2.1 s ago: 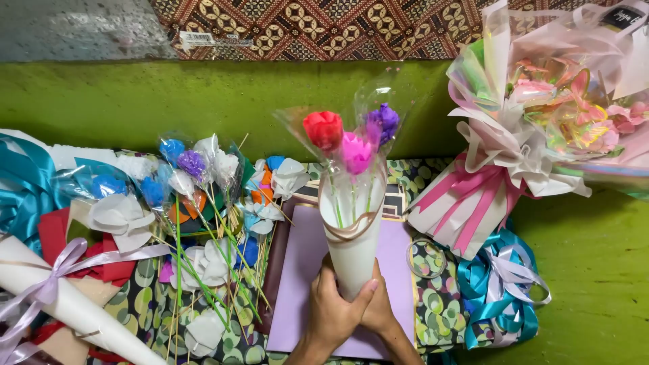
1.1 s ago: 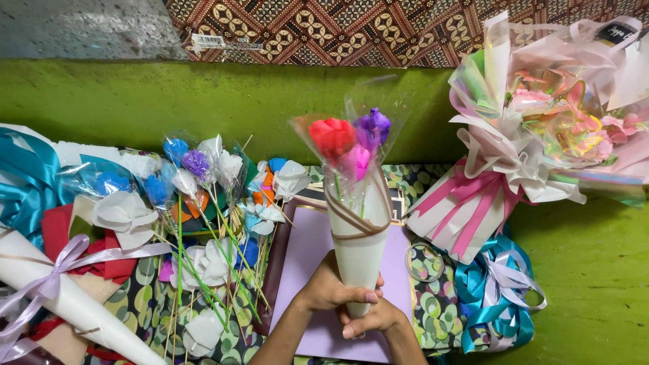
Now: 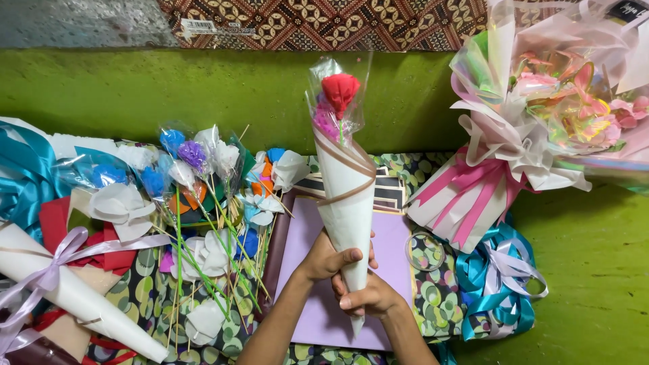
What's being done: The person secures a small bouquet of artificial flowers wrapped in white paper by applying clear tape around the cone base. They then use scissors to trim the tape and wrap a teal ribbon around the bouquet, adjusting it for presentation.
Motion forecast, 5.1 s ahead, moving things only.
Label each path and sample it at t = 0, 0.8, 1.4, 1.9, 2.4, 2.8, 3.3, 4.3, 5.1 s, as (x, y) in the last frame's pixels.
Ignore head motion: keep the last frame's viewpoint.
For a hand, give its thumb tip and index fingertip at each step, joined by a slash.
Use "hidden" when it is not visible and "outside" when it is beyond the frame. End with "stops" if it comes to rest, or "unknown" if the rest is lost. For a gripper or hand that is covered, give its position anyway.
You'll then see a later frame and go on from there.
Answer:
small flower bouquet in white paper cone: (346, 193) (335, 178) (334, 183) (341, 185) (358, 183) (350, 196) (356, 193) (347, 189) (345, 189)
left hand: (361, 254)/(371, 236) (331, 233)/(375, 228) (371, 248)/(374, 240) (370, 256)/(380, 222) (383, 236)/(374, 212) (375, 246)/(371, 230) (384, 239)/(379, 222) (375, 231)/(375, 220) (373, 230)/(370, 216)
right hand: (341, 305)/(342, 295) (331, 293)/(355, 296) (342, 269)/(345, 263) (338, 288)/(338, 268) (343, 270)/(342, 245) (340, 288)/(341, 284) (339, 275)/(342, 235) (333, 273)/(345, 282) (334, 270)/(346, 270)

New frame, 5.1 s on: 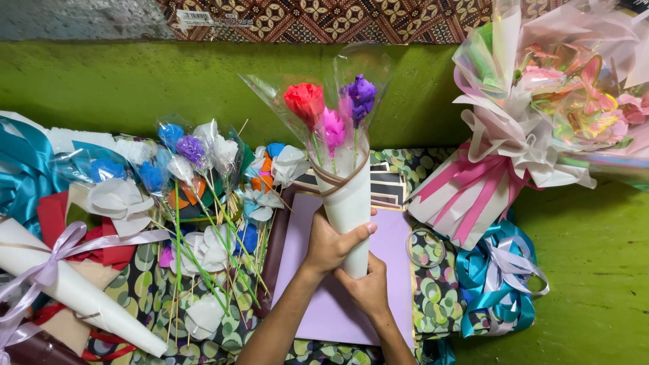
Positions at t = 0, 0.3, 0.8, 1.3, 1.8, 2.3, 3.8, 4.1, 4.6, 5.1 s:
small flower bouquet in white paper cone: (345, 185) (343, 180) (345, 176) (343, 182) (326, 184) (342, 182) (346, 187) (331, 183) (367, 186) (339, 182)
roll of tape: (425, 247) (425, 247) (425, 247) (425, 247) (422, 246) (386, 247) (380, 241) (382, 245) (387, 245) (393, 244)
left hand: (373, 227)/(370, 213) (372, 221)/(370, 208) (372, 222)/(365, 204) (370, 248)/(368, 228) (354, 240)/(348, 237) (363, 233)/(363, 229) (363, 232)/(362, 216) (362, 236)/(359, 231) (375, 249)/(367, 226) (372, 247)/(367, 225)
right hand: (334, 266)/(345, 267) (334, 256)/(345, 235) (332, 261)/(334, 246) (327, 260)/(331, 235) (398, 260)/(415, 252) (399, 266)/(397, 265) (403, 249)/(390, 260) (413, 252)/(407, 268) (402, 236)/(392, 248) (424, 242)/(419, 256)

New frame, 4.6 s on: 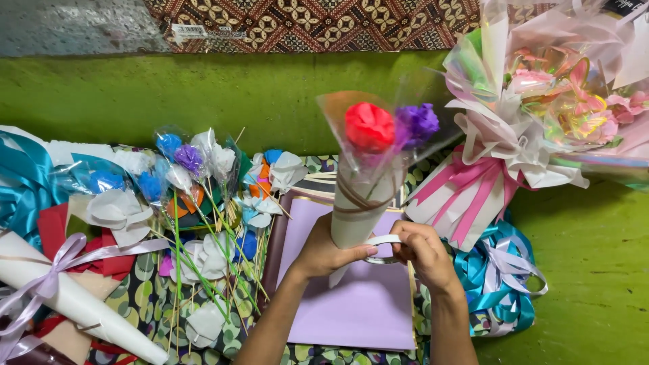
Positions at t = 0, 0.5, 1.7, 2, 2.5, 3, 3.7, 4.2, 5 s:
small flower bouquet in white paper cone: (363, 191) (335, 187) (361, 193) (358, 193) (359, 192) (357, 193) (356, 191) (357, 180) (425, 207)
roll of tape: (383, 248) (390, 247) (374, 256) (373, 255) (372, 255) (371, 256) (368, 256) (381, 229) (387, 235)
left hand: (372, 253)/(365, 230) (369, 250)/(364, 229) (365, 258)/(363, 233) (364, 257)/(361, 233) (365, 256)/(362, 232) (363, 256)/(361, 233) (364, 254)/(359, 231) (364, 230)/(352, 213) (367, 241)/(372, 211)
right hand: (399, 239)/(389, 251) (420, 245)/(416, 259) (392, 256)/(390, 271) (388, 253)/(389, 270) (390, 257)/(390, 270) (387, 256)/(390, 272) (386, 254)/(388, 271) (379, 242)/(366, 236) (384, 247)/(376, 261)

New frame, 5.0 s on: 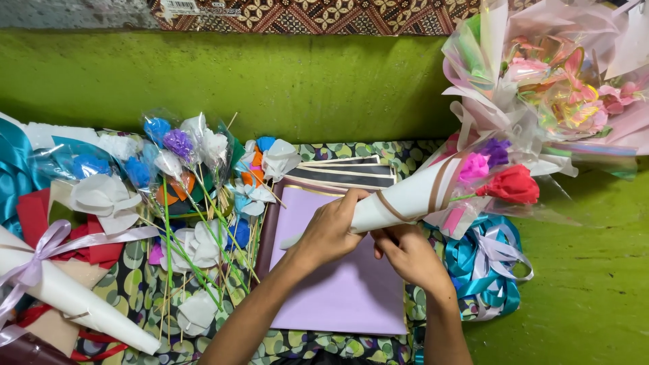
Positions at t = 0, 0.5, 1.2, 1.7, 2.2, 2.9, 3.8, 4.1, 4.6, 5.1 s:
small flower bouquet in white paper cone: (421, 195) (380, 171) (426, 196) (390, 166) (404, 182) (391, 181) (319, 163) (334, 174) (341, 183) (349, 195)
roll of tape: (383, 222) (387, 225) (385, 230) (384, 234) (376, 251) (365, 247) (394, 250) (384, 250) (379, 257) (374, 256)
left hand: (363, 229)/(368, 199) (369, 228)/(361, 196) (373, 233)/(369, 203) (338, 209)/(335, 177) (346, 224)/(347, 190) (346, 227)/(343, 193) (331, 223)/(327, 202) (344, 234)/(340, 219) (346, 244)/(342, 225) (353, 253)/(352, 236)
right hand: (379, 235)/(371, 249) (391, 237)/(378, 239) (384, 237)/(377, 249) (394, 239)/(396, 265) (371, 257)/(372, 241) (369, 233)/(363, 234) (387, 234)/(383, 236) (376, 230)/(367, 230) (372, 243)/(359, 231) (365, 247)/(357, 246)

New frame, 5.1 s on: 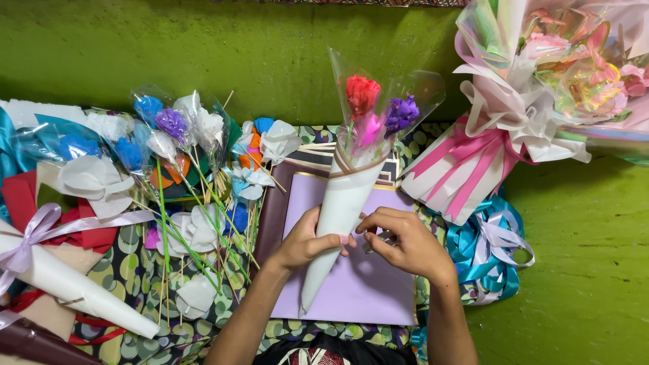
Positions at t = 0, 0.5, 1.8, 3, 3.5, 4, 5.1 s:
left hand: (354, 240)/(353, 222) (352, 233)/(345, 207) (340, 248)/(343, 225) (341, 246)/(344, 227) (340, 244)/(341, 232) (342, 246)/(351, 225) (344, 223)/(341, 202)
right hand: (366, 233)/(358, 233) (362, 233)/(356, 233) (371, 235)/(354, 218) (369, 235)/(358, 231) (372, 235)/(363, 232) (374, 228)/(364, 223) (358, 230)/(349, 227)

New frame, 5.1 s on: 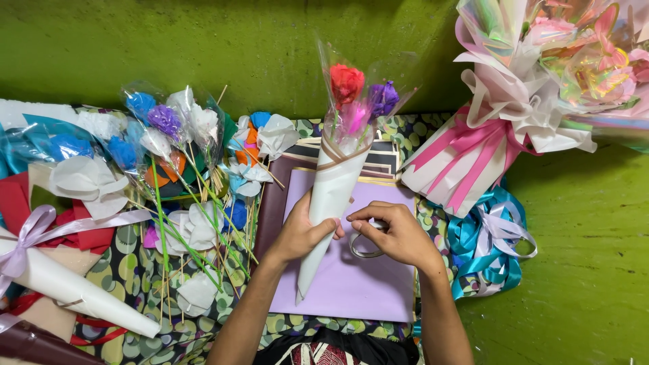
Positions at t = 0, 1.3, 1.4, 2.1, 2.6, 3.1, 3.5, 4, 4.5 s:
small flower bouquet in white paper cone: (340, 167) (344, 163) (352, 166) (358, 170) (347, 166) (327, 160) (325, 165) (314, 158) (339, 167)
roll of tape: (367, 242) (377, 252) (375, 256) (371, 253) (375, 248) (393, 224) (390, 226) (404, 236) (378, 234)
left hand: (342, 219)/(340, 197) (338, 218)/(331, 187) (351, 220)/(338, 188) (355, 221)/(336, 189) (348, 216)/(331, 184) (332, 214)/(326, 189) (333, 215)/(327, 190) (326, 213)/(318, 194) (344, 216)/(344, 197)
right hand: (357, 225)/(348, 223) (355, 240)/(349, 239) (353, 246)/(347, 244) (351, 244)/(346, 240) (355, 235)/(350, 235) (371, 217)/(367, 215) (374, 219)/(374, 221) (382, 229)/(387, 234) (356, 233)/(364, 239)

